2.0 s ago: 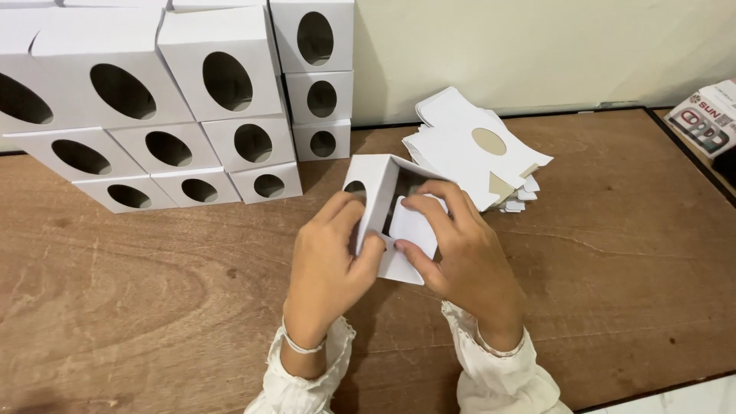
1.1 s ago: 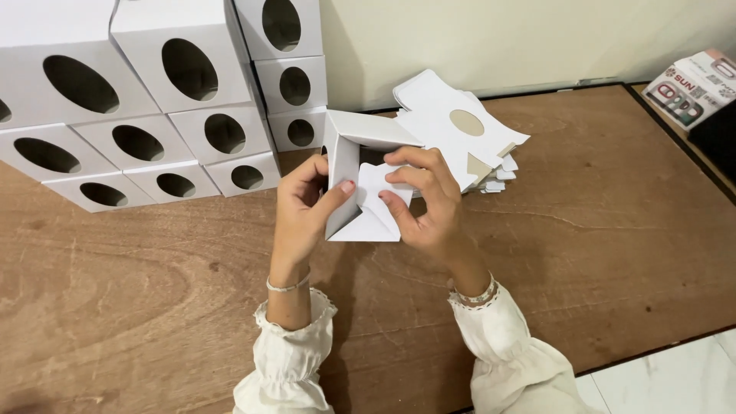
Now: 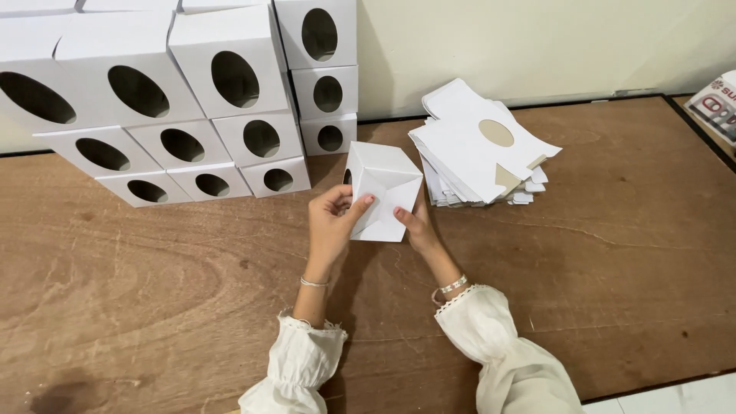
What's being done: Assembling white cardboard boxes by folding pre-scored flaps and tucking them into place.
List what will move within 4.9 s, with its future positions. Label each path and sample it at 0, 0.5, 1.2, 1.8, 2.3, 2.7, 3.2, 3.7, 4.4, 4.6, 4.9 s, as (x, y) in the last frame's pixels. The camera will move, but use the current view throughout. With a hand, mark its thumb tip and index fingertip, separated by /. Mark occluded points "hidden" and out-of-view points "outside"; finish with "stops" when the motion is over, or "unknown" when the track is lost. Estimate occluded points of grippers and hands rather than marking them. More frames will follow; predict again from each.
white cardboard box with oval window: (383, 192) (370, 186) (304, 153) (328, 149) (302, 132) (303, 130) (324, 121) stops
white cardboard box blank with oval window: (483, 140) (483, 140) (483, 140) (483, 140) (483, 140) (483, 140) (483, 140) (478, 139) (446, 152) (419, 129) (398, 134)
left hand: (375, 196)/(367, 192) (334, 193)/(346, 186) (347, 194)/(306, 175) (328, 191)/(307, 174) (316, 188)/(288, 172) (332, 197)/(315, 172) (375, 195)/(372, 178) (452, 193)/(440, 163) (422, 174)/(417, 160) (395, 182)/(388, 154) (374, 176)/(356, 154)
right hand: (389, 209)/(405, 167) (404, 209)/(396, 190) (360, 190)/(377, 158) (363, 182)/(374, 167) (344, 175)/(356, 163) (353, 172)/(358, 159) (410, 150)/(421, 126) (442, 175)/(480, 142) (424, 208)/(430, 157) (414, 171)/(440, 122) (393, 175)/(420, 125)

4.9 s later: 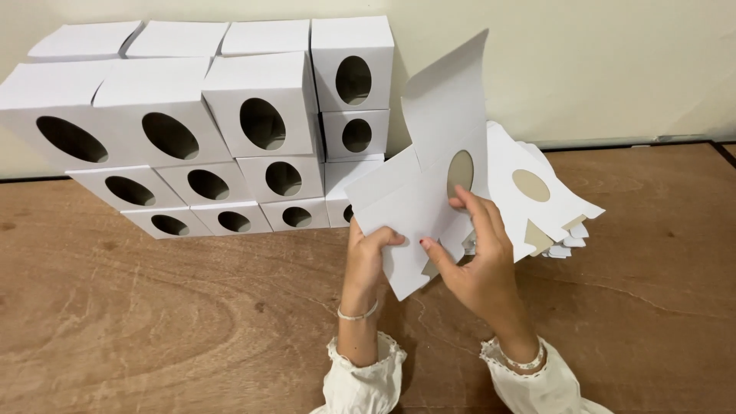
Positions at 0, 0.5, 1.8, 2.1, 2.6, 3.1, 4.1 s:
white cardboard box blank with oval window: (431, 190) (485, 212) (410, 222) (412, 244) (453, 226) (444, 191) (426, 236)
left hand: (405, 238)/(386, 210) (439, 299)/(437, 201) (301, 223)/(299, 267) (286, 242)/(300, 270) (323, 255)/(331, 290) (321, 249)/(313, 297) (417, 315)/(399, 212)
right hand: (426, 240)/(459, 190) (450, 291)/(449, 232) (480, 213)/(478, 204) (521, 228)/(528, 274) (559, 226)/(555, 265) (536, 234)/(521, 252) (617, 338)/(615, 288)

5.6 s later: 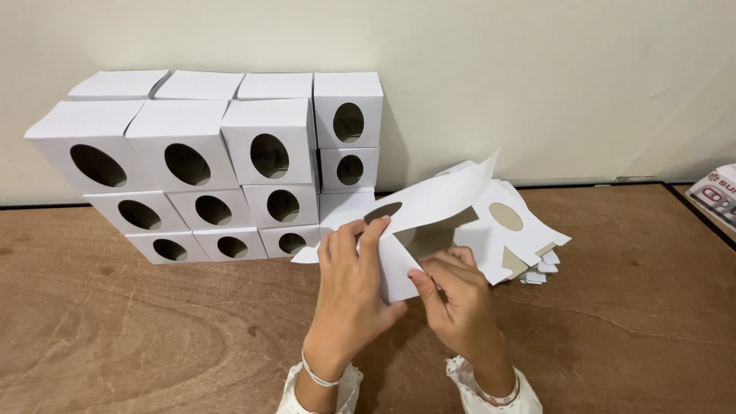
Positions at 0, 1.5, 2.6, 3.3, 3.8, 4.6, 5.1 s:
white cardboard box blank with oval window: (408, 239) (422, 262) (419, 239) (374, 241) (384, 234) (373, 229) (361, 228)
left hand: (399, 298)/(382, 220) (416, 329)/(393, 229) (433, 290)/(412, 215) (372, 275)/(398, 228) (395, 252)/(430, 226) (390, 248)/(413, 216) (365, 251)/(401, 215)
right hand: (412, 273)/(418, 286) (517, 272)/(495, 266) (471, 251)/(472, 268) (452, 263)/(446, 254) (426, 280)/(434, 284) (419, 268)/(422, 258) (407, 279)/(414, 286)

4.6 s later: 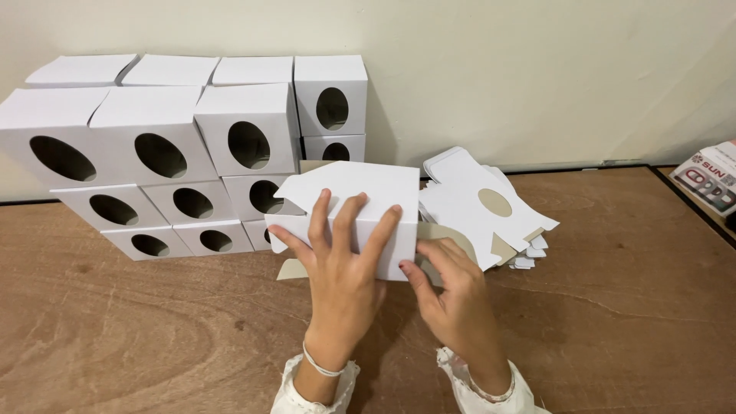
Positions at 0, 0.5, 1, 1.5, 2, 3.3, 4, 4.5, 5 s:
white cardboard box blank with oval window: (357, 224) (345, 223) (342, 227) (368, 238) (381, 250) (413, 289) (410, 306) (413, 355) (415, 356)
left hand: (375, 243)/(398, 210) (349, 247)/(385, 210) (345, 253)/(385, 209) (384, 244)/(406, 224) (374, 277)/(420, 231) (413, 288)/(396, 254) (411, 295)/(413, 297) (427, 312)/(419, 317) (381, 288)/(388, 299)
right hand: (405, 263)/(408, 252) (393, 275)/(400, 281) (396, 258)/(403, 271) (418, 245)/(433, 274) (436, 237)/(457, 277) (440, 279)/(443, 253) (449, 290)/(435, 295) (432, 302)/(432, 310) (469, 291)/(470, 299)

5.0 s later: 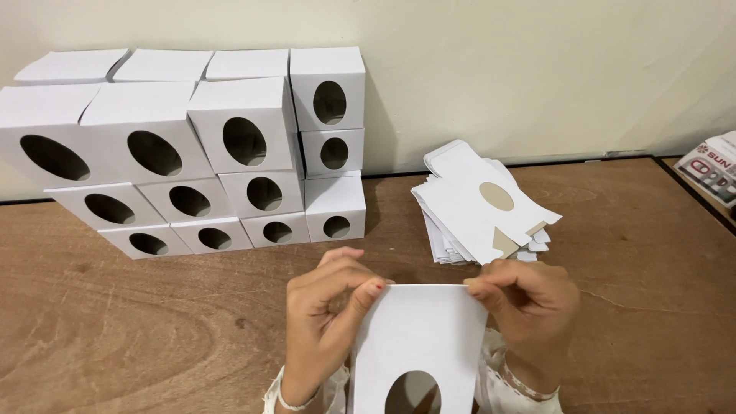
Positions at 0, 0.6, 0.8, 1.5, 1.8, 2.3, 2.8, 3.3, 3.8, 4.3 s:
white cardboard box blank with oval window: (416, 351) (413, 323) (423, 314) (397, 278) (404, 272) (407, 287) (415, 290) (405, 285) (412, 313) (402, 321)
left hand: (381, 282)/(388, 293) (387, 309)/(396, 294) (363, 300)/(419, 288) (415, 320)/(388, 330) (424, 318)/(416, 308) (400, 325)/(391, 330) (403, 319)/(397, 326) (416, 320)/(410, 323) (433, 339)/(417, 320) (317, 280)/(350, 294)
right hand: (471, 284)/(472, 292) (463, 322)/(451, 320) (438, 320)/(428, 335) (441, 305)/(430, 302) (459, 304)/(451, 306) (471, 306)/(467, 303) (445, 334)/(473, 331) (418, 316)/(418, 314) (415, 316)/(431, 311) (459, 304)/(439, 256)

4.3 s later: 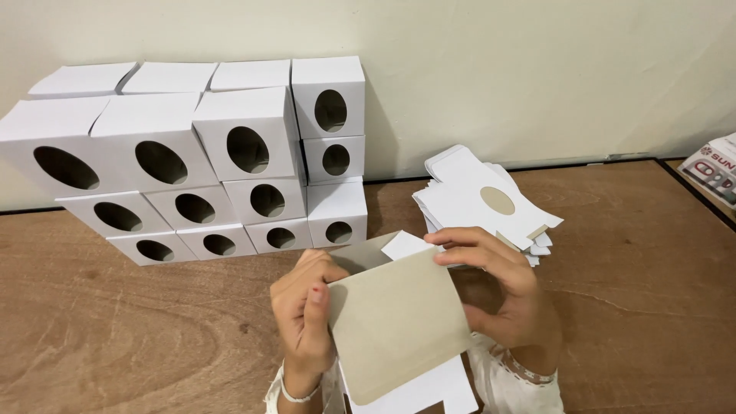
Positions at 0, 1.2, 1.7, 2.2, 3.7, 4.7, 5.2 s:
white cardboard box blank with oval window: (399, 325) (404, 290) (408, 284) (389, 280) (441, 254) (426, 303) (444, 322)
left hand: (316, 284)/(349, 298) (394, 278)/(394, 242) (418, 354)/(365, 241) (417, 313)/(391, 246) (412, 324)/(398, 268) (347, 306)/(358, 273) (351, 292)/(396, 295)
right hand: (455, 308)/(436, 261) (418, 283)/(424, 226) (437, 317)/(432, 304) (451, 287)/(439, 258) (507, 272)/(474, 224) (494, 287)/(515, 229) (530, 273)/(531, 255)

